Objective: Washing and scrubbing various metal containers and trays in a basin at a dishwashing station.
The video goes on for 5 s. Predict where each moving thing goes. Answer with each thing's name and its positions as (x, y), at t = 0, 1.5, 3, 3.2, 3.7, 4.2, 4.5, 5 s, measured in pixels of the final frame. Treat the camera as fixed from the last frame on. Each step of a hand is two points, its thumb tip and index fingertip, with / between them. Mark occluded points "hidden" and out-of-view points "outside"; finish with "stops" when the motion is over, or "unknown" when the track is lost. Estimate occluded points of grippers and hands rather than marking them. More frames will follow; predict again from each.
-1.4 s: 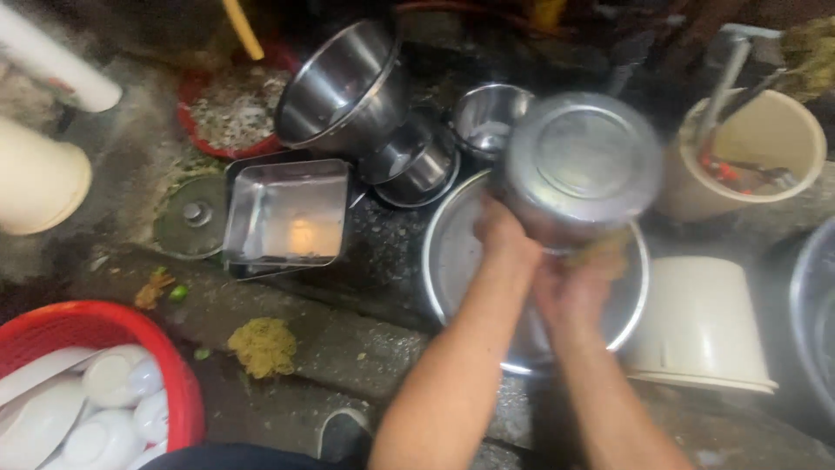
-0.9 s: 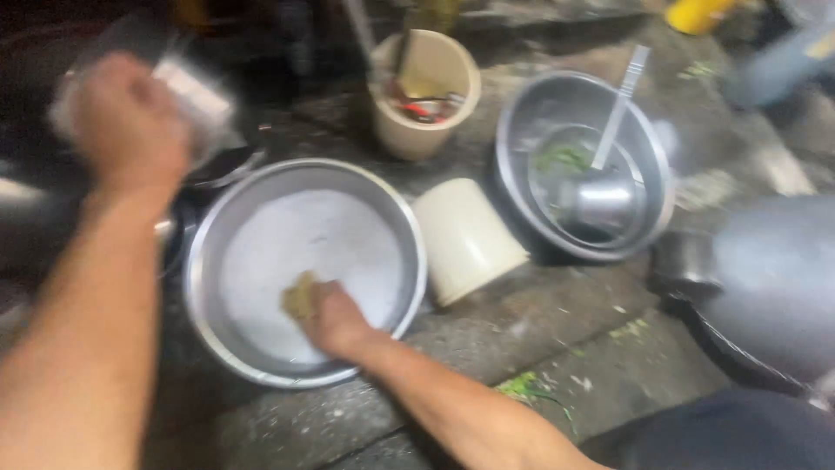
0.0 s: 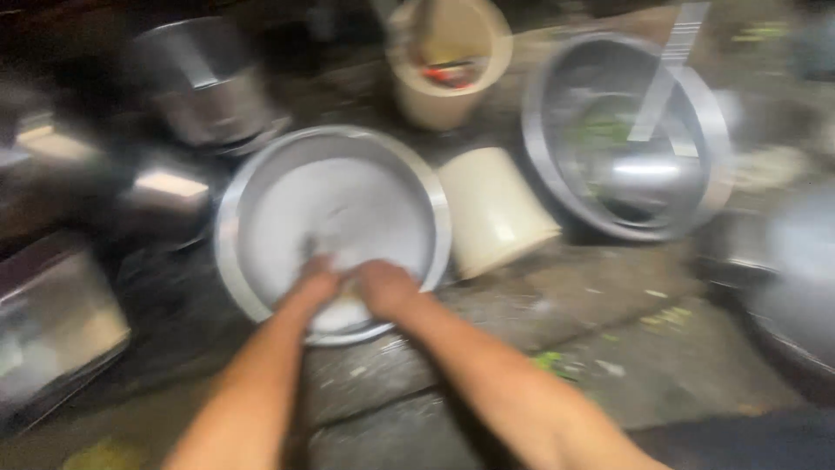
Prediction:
yellow-green scouring pad: (347, 287) (369, 277) stops
large steel spice infuser canister: (735, 248) (738, 251) (719, 302) (683, 291) (602, 272) (608, 274) stops
large perforated infuser lid with chain: hidden (752, 279) (778, 295) (738, 284) (629, 264) (638, 267) (641, 275) (644, 271)
left hand: (350, 269)/(334, 259) (337, 227)/(323, 229) (703, 258)/(736, 248) (656, 248)/(686, 241) (612, 257)/(590, 244) (628, 266)/(599, 252) (632, 269)/(612, 254) (623, 267)/(620, 254)
right hand: (356, 286)/(358, 284) (779, 350)/(785, 364) outside outside (717, 283)/(714, 276) (668, 279)/(646, 283) (655, 289)/(647, 292) (660, 292)/(658, 288)

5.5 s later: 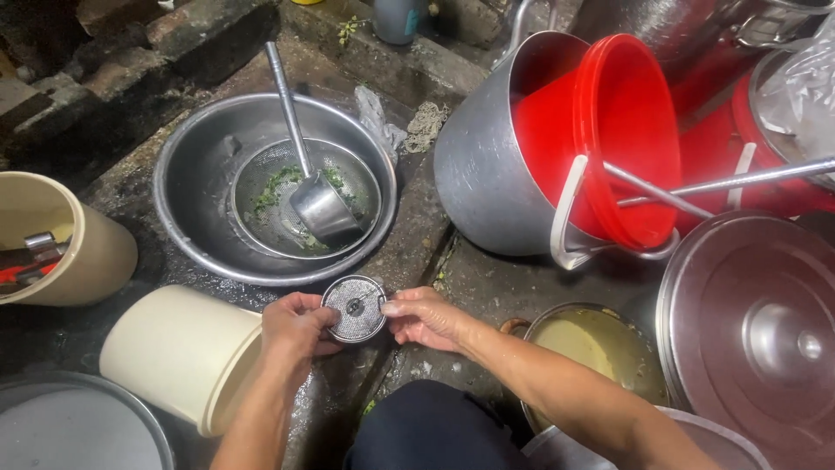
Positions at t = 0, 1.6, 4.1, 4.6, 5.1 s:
large steel spice infuser canister: (354, 313) (363, 292) hidden hidden (380, 251)
large perforated infuser lid with chain: (354, 308) (365, 268) hidden hidden hidden
left hand: (336, 319)/(331, 307) (301, 317)/(310, 323) unknown
right hand: (381, 310)/(389, 306) (369, 268)/(369, 268) unknown

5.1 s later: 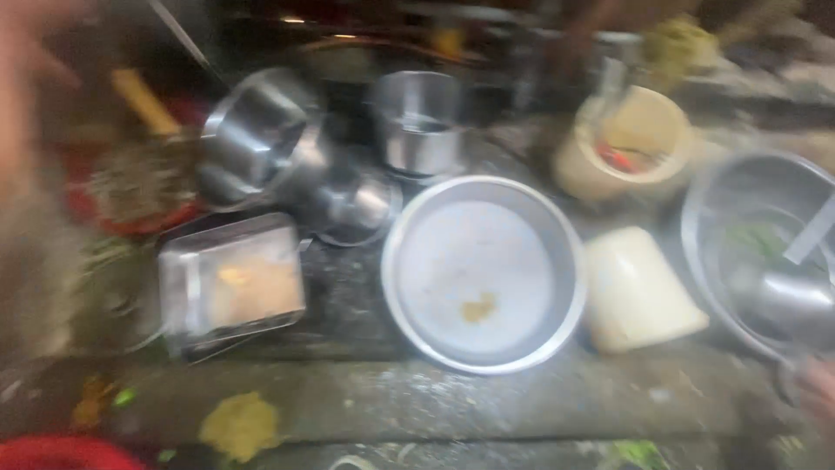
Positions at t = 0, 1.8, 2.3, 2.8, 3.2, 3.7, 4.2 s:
large steel spice infuser canister: (802, 379) (456, 254) stops
small steel spice infuser canister: hidden hidden hidden outside outside (687, 363) (694, 400)
small perforated infuser lid with chain: hidden hidden hidden hidden hidden (706, 366) (695, 396)
right hand: (792, 365)/(779, 362) outside outside outside outside (706, 401)/(701, 336) (703, 415)/(706, 382)

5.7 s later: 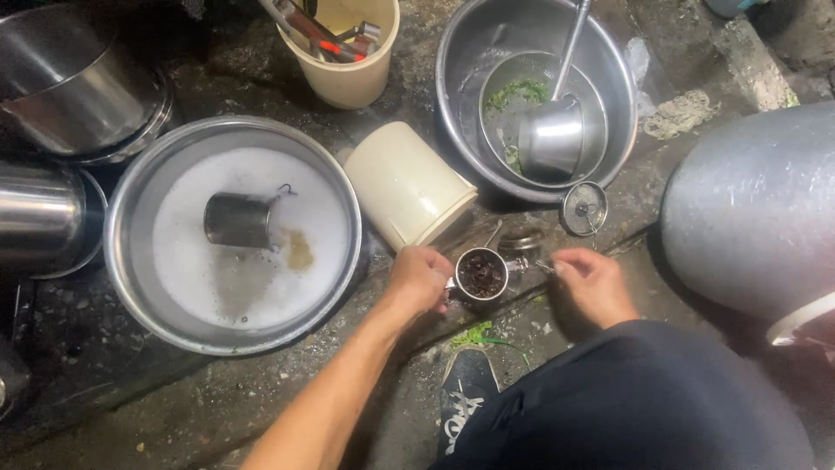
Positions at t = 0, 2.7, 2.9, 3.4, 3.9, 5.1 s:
yellow-green scouring pad: (296, 249) hidden hidden (272, 241) (263, 251) hidden
small steel spice infuser canister: (480, 275) hidden outside (233, 263) (245, 261) (269, 265)
right hand: (559, 265)/(556, 252) (271, 239)/(264, 190) (236, 273)/(251, 196) (272, 258)/(278, 232) (259, 262)/(260, 254) (279, 285)/(284, 286)

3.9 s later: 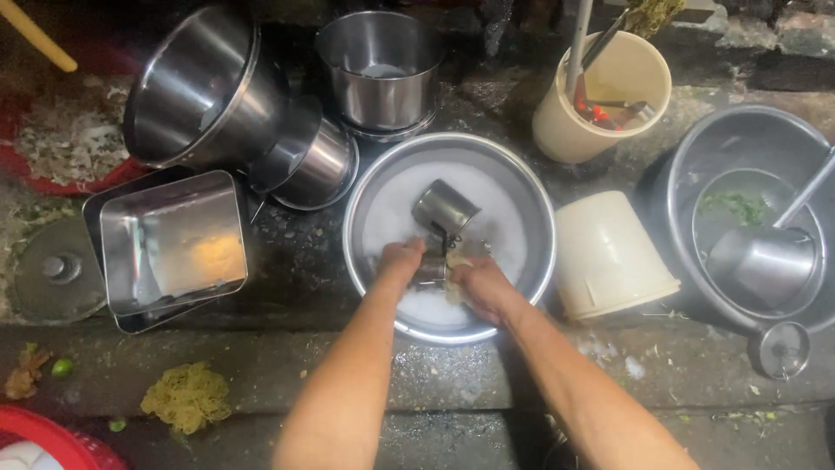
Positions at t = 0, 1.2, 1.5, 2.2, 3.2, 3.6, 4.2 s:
yellow-green scouring pad: (458, 268) hidden hidden (453, 258) (471, 241) (479, 235) (445, 248)
small steel spice infuser canister: (431, 268) (438, 277) (439, 274) hidden (456, 269) (433, 257) (442, 284)
left hand: (424, 243)/(419, 253) (443, 245)/(429, 246) (435, 243)/(422, 248) (421, 228)/(407, 234) (443, 246)/(431, 251) (409, 238)/(393, 243) (434, 254)/(429, 249)
right hand: (449, 276)/(444, 267) (447, 300)/(449, 303) (447, 289)/(442, 290) (458, 269)/(467, 251) (465, 247)/(475, 245) (470, 234)/(481, 232) (453, 249)/(452, 251)

